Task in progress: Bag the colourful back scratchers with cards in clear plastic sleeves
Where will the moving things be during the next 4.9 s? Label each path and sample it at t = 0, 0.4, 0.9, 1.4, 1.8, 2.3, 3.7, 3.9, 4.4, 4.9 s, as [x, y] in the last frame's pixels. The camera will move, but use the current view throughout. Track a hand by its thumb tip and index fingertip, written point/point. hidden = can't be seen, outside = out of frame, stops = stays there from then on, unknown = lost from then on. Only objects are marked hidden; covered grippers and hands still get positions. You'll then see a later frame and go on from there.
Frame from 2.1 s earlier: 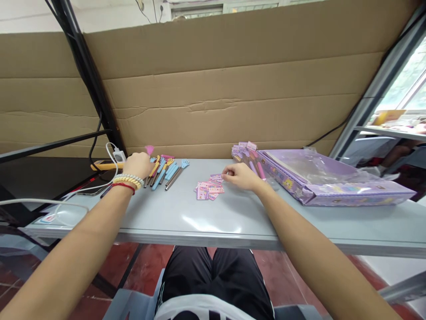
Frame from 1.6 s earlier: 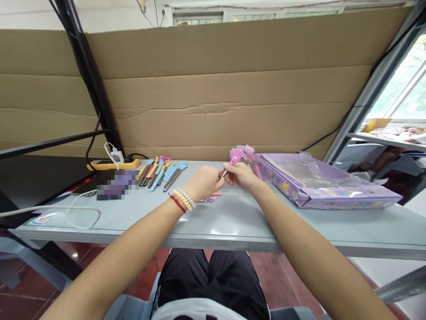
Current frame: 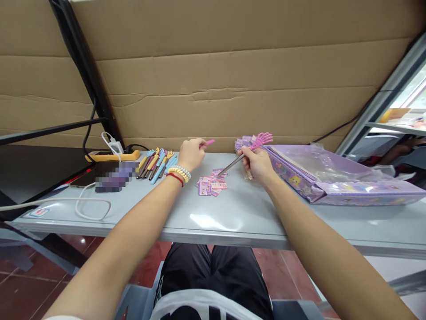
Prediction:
pink handle grip: [205, 144] [220, 151] [225, 162] [215, 157] [208, 159] [205, 157] [209, 161] [210, 159] [207, 156] [198, 156]
left hand: [203, 147]/[207, 146] [214, 152]/[217, 150] [223, 165]/[224, 167] [218, 157]/[216, 160] [213, 156]/[208, 167] [207, 156]/[208, 159] [214, 162]/[211, 167] [213, 161]/[211, 164] [211, 157]/[212, 156] [204, 157]/[203, 158]
right hand: [239, 145]/[239, 155] [243, 144]/[241, 153] [236, 146]/[235, 155] [244, 141]/[235, 151] [265, 132]/[239, 148] [274, 131]/[243, 147] [260, 138]/[248, 149] [259, 137]/[247, 149] [257, 137]/[252, 146] [279, 133]/[252, 144]

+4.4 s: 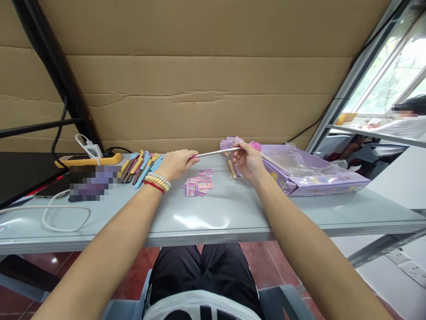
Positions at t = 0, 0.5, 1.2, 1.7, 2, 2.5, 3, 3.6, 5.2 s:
pink back scratcher with metal shaft: [228, 150] [223, 150] [212, 159] [209, 162] [211, 158] [225, 162] [229, 162] [225, 163] [237, 174]
pink handle grip: [193, 157] [184, 157] [183, 161] [184, 164] [177, 157] [199, 162] [212, 164] [206, 164] [232, 180]
left hand: [197, 158]/[197, 157] [190, 158]/[189, 160] [182, 164]/[178, 167] [186, 166]/[181, 171] [174, 159]/[169, 161] [202, 166]/[192, 170] [215, 167]/[200, 170] [211, 166]/[198, 171] [229, 190]/[230, 187]
right hand: [239, 137]/[235, 147] [257, 134]/[234, 145] [227, 152]/[235, 162] [220, 156]/[231, 164] unknown

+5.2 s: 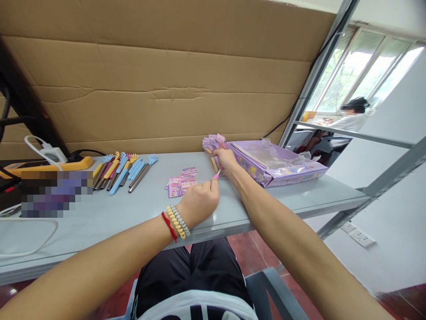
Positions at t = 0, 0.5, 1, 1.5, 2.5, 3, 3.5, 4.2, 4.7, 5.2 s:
pink back scratcher with metal shaft: [220, 171] [217, 172] [211, 165] [194, 163] [195, 141] [201, 143] [190, 146] [190, 158] [193, 159] [198, 139]
pink handle grip: [215, 178] [213, 178] [197, 169] [184, 165] [88, 145] [89, 145] [100, 154] [151, 167] [156, 170] [118, 146]
left hand: [212, 187]/[213, 184] [209, 188]/[211, 185] [202, 170]/[192, 173] [186, 164]/[185, 165] [113, 146]/[118, 146] [119, 144]/[123, 146] [144, 137]/[138, 154] [190, 160]/[182, 162] [189, 163]/[189, 163] [151, 146]/[154, 149]
right hand: [214, 154]/[216, 155] [210, 157]/[213, 157] [213, 154]/[218, 155] [197, 161]/[204, 156] [267, 134]/[276, 139] [283, 139]/[281, 139] [260, 125]/[247, 142] [197, 154]/[199, 164] [201, 154]/[202, 166] [252, 129]/[241, 140]

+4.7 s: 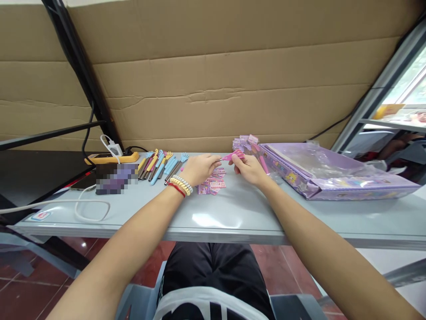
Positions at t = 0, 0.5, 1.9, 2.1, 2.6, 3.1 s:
pink back scratcher with metal shaft: [223, 159] [230, 140] [221, 151] [220, 160] [221, 162] [222, 163]
pink handle grip: [188, 167] [160, 143] [166, 156] [183, 167] stops
left hand: [220, 163]/[219, 162] [185, 145]/[187, 148] [210, 146]/[195, 157] [230, 159]/[210, 163] [220, 165]/[216, 163] [216, 166]/[218, 166]
right hand: [232, 155]/[232, 167] [296, 129]/[279, 142] [257, 138]/[259, 145] [227, 152]/[228, 155] [225, 161]/[230, 164] [224, 163]/[231, 160]

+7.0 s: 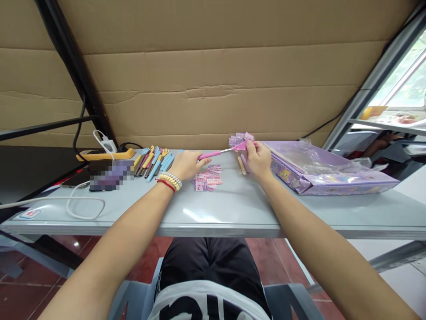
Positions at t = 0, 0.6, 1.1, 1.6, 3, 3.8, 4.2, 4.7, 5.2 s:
pink back scratcher with metal shaft: [226, 150] [239, 163] [248, 156] [252, 154] [234, 169] [232, 168] [232, 167] [230, 166] [224, 172]
pink handle grip: [209, 155] [219, 166] [222, 163] [228, 163] [247, 190] [250, 189] [250, 188] [247, 188] [251, 185]
left hand: [210, 159]/[201, 163] [218, 170]/[209, 174] [213, 170]/[208, 173] [202, 168]/[201, 171] [203, 173]/[203, 175] [196, 163]/[193, 168] [198, 166]/[193, 172] [203, 165]/[201, 157] [210, 166]/[213, 168]
right hand: [247, 138]/[247, 152] [218, 166]/[218, 175] [228, 157]/[230, 167] [231, 157]/[241, 165] [230, 171]/[229, 169] [228, 168]/[231, 173] [228, 165]/[230, 172] [225, 167]/[225, 170] [220, 173]/[217, 175]

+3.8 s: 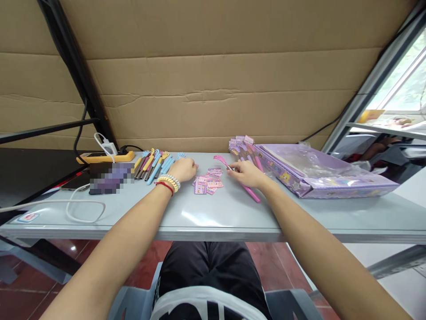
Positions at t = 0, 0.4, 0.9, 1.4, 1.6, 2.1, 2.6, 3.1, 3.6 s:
pink back scratcher with metal shaft: [232, 171] [233, 170] [231, 169] [225, 175] [216, 165] [205, 155] [205, 155] [202, 153] [184, 139]
pink handle grip: [250, 192] [250, 192] [248, 191] [251, 189] [233, 171] [222, 154] [223, 155] [218, 151] [197, 129]
clear plastic sleeve: hidden hidden hidden hidden hidden hidden [310, 166] [307, 129] [221, 152]
left hand: [196, 166]/[193, 171] [199, 169]/[193, 175] [203, 168]/[202, 160] [211, 169]/[213, 171] [204, 162]/[205, 163] [195, 157]/[193, 159] [195, 157]/[194, 158] [192, 154]/[191, 157] [176, 146]/[175, 149]
right hand: [228, 171]/[231, 176] [228, 168]/[230, 175] [226, 171]/[225, 173] [220, 176]/[217, 178] [233, 158]/[233, 164] [271, 153]/[267, 151] [309, 161]/[309, 161] [317, 108]/[312, 108] [215, 170]/[207, 172]

